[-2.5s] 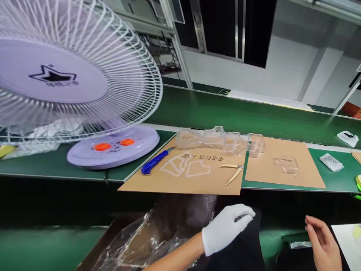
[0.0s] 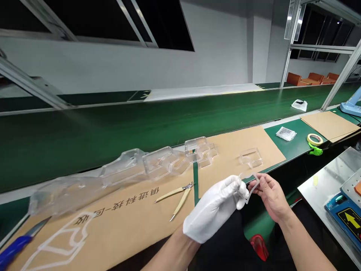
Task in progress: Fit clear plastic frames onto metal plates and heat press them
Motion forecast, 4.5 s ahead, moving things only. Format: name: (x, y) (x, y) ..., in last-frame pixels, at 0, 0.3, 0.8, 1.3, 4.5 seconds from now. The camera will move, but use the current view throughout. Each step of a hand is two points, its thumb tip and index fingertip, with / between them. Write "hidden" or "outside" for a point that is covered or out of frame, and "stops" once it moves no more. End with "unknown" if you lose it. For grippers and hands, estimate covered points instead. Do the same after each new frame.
white translucent gasket frame: (251, 187) (254, 195) (261, 203) (259, 202) (269, 205)
left hand: (239, 181)/(242, 194) (243, 192)/(246, 193) (247, 204)/(251, 204) (243, 205)/(247, 197) (260, 200)/(257, 202)
right hand: (262, 177)/(255, 177) (265, 190)/(262, 187) (271, 199)/(272, 199) (272, 204)/(272, 195) (280, 206)/(278, 204)

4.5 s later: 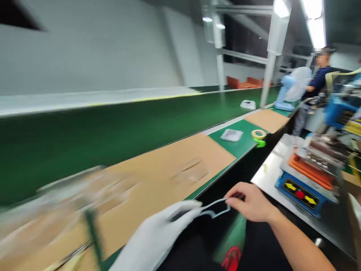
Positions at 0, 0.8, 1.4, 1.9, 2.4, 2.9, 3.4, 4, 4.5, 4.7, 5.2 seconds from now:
white translucent gasket frame: (215, 209) (185, 165) (185, 166) (186, 167) (186, 166) (187, 167) (187, 168) (189, 168) (187, 169) (189, 168) (184, 164)
left hand: (198, 208)/(198, 212) (173, 167)/(179, 166) (170, 167)/(174, 165) (169, 167)/(174, 165) (169, 166)/(172, 164) (168, 166)/(173, 168) (168, 165)/(173, 171) (179, 163)/(181, 168) (173, 163)/(175, 171) (172, 167)/(176, 170) (172, 171)/(174, 171)
right hand: (225, 202)/(224, 202) (189, 155)/(194, 156) (188, 156)/(192, 155) (188, 157)/(192, 154) (188, 159)/(193, 156) (186, 157)/(190, 157) (183, 158)/(191, 159) (184, 158)/(188, 159) (188, 156)/(191, 156) (188, 159)/(189, 158) (178, 166)/(181, 162)

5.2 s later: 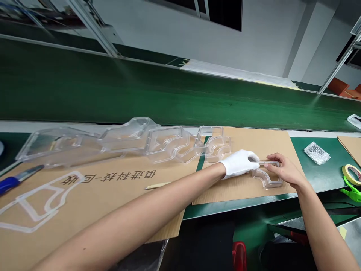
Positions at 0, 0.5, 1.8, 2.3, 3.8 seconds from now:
white translucent gasket frame: (269, 165) (266, 164) (272, 171) stops
left hand: (259, 167)/(259, 165) (258, 169)/(260, 164) (269, 173)/(266, 163) (271, 177)/(269, 162) (274, 183)/(268, 156)
right hand: (265, 165)/(266, 159) (260, 170)/(263, 158) (273, 179)/(277, 160) (285, 176)/(285, 165) (281, 190)/(284, 171)

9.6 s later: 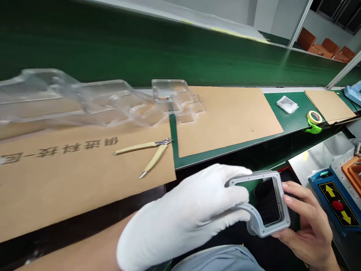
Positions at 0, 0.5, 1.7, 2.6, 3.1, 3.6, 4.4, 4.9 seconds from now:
white translucent gasket frame: (264, 202) (263, 201) (279, 210) (272, 211) (272, 197) (262, 172) (248, 114) hidden
clear plastic housing: (262, 205) (262, 204) (277, 211) (271, 211) (271, 200) (260, 176) (244, 119) (247, 119)
left hand: (250, 207)/(247, 209) (247, 210)/(237, 213) (244, 228)/(246, 192) (256, 227)/(262, 213) (269, 205)/(271, 193) (248, 176)/(251, 148) (250, 106)/(249, 98) unknown
right hand: (275, 227)/(285, 199) (279, 223)/(282, 222) (270, 248)/(288, 180) (261, 244)/(283, 182) (259, 223)/(278, 172) (257, 195)/(273, 153) (251, 129)/(256, 114) unknown

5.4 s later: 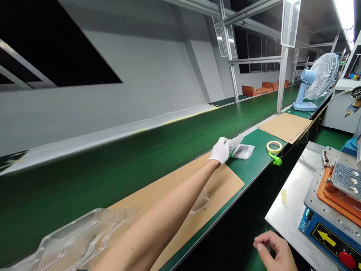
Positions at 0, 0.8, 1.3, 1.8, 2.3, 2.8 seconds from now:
small bubble wrap pouch: (235, 142) outside outside outside outside hidden
left hand: (229, 141)/(230, 144) outside outside outside outside outside
right hand: (258, 241)/(253, 245) outside outside outside/(246, 265) outside outside

